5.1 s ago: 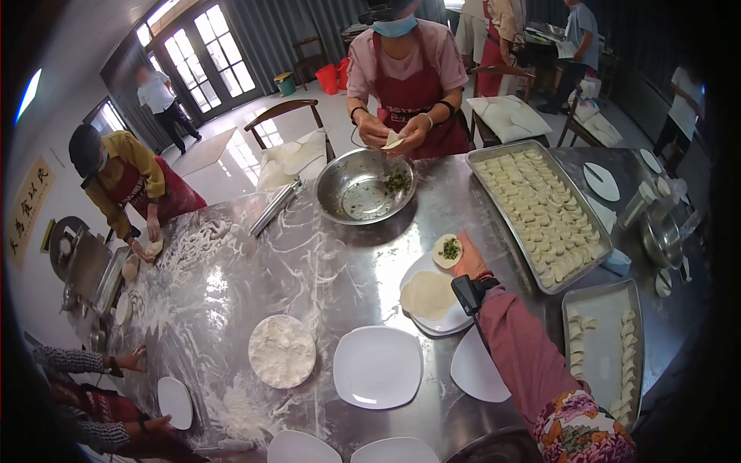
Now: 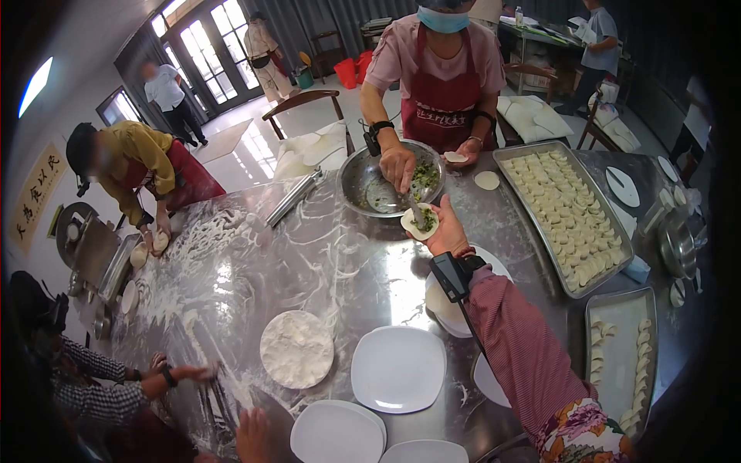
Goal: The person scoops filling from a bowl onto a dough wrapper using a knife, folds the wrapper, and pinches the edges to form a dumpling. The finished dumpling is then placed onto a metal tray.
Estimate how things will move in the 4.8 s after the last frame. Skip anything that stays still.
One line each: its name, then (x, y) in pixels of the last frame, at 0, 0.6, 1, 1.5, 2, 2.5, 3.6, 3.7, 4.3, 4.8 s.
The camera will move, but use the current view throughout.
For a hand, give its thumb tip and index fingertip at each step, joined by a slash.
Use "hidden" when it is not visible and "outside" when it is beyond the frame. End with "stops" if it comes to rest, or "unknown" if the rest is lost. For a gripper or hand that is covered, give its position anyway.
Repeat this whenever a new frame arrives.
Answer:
dumpling wrapper with green filling: hidden hidden (437, 324) outside hidden hidden hidden hidden hidden hidden

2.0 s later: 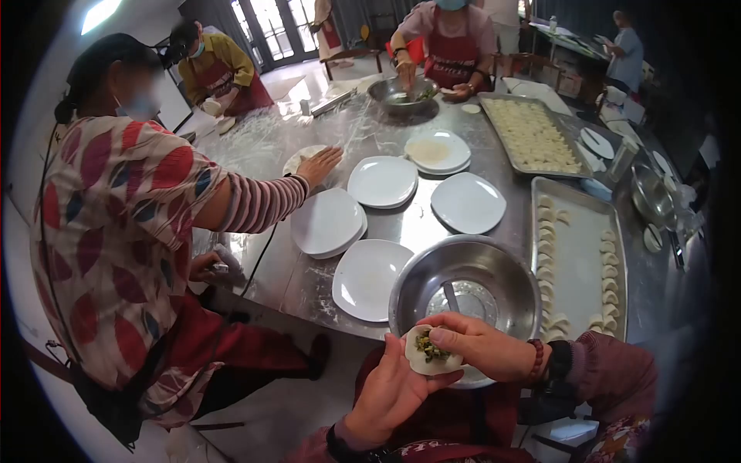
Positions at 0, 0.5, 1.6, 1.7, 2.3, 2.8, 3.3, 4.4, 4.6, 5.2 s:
dumpling wrapper with green filling: (432, 348) (452, 408) (490, 420) (490, 421) (477, 421) stops
left hand: (387, 332)/(439, 326) (404, 395)/(454, 382) (487, 421)/(495, 400) (485, 421)/(493, 401) (475, 420)/(488, 404) (477, 431)/(485, 404) (472, 432)/(478, 399) (471, 424)/(479, 398) (476, 427)/(484, 403) (473, 429)/(479, 406)
right hand: (432, 333)/(417, 331) (466, 394)/(454, 371) (494, 436)/(499, 437) (495, 437)/(500, 437) (485, 429)/(492, 424) (484, 428)/(491, 423) (505, 419)/(514, 405) (494, 422)/(501, 417) (493, 421)/(502, 409) (490, 427)/(499, 416)

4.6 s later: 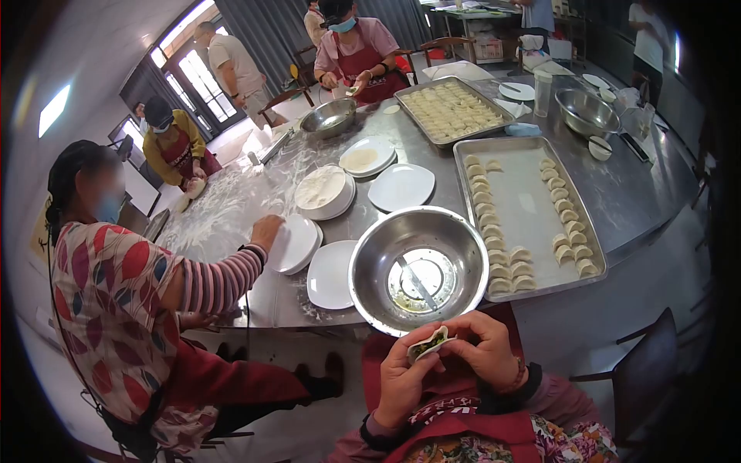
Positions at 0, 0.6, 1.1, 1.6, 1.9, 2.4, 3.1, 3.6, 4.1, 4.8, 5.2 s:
dumpling wrapper with green filling: (428, 344) (430, 347) (431, 352) (434, 356) (427, 358) (429, 357) (435, 363) (439, 363) (435, 365) (438, 368) (447, 364)
left hand: (433, 354)/(431, 330) (433, 358)/(431, 336) (434, 360)/(433, 340) (437, 362)/(436, 341) (435, 360)/(434, 339) (432, 364)/(431, 343) (443, 369)/(443, 348) (443, 369)/(439, 347) (445, 370)/(440, 350) (455, 369)/(454, 351) (456, 372)/(457, 351)
right hand: (445, 344)/(448, 330) (447, 351)/(450, 338) (449, 356)/(452, 349) (446, 365)/(449, 346) (437, 371)/(441, 352) (453, 360)/(460, 349) (451, 366)/(456, 357) (452, 366)/(454, 351) (453, 367)/(456, 357) (462, 370)/(462, 367) (463, 369)/(467, 363)

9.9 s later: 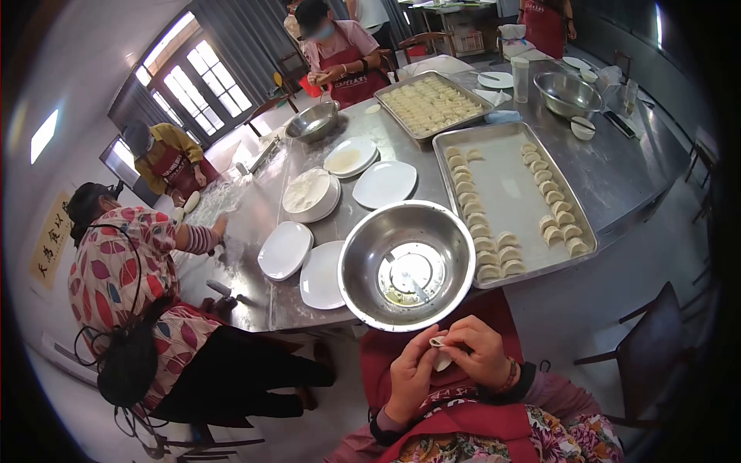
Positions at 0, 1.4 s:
dumpling wrapper with green filling: (440, 350) (453, 366)
left hand: (434, 349)/(434, 326) (447, 360)/(445, 337)
right hand: (444, 347)/(446, 340) (446, 359)/(437, 352)

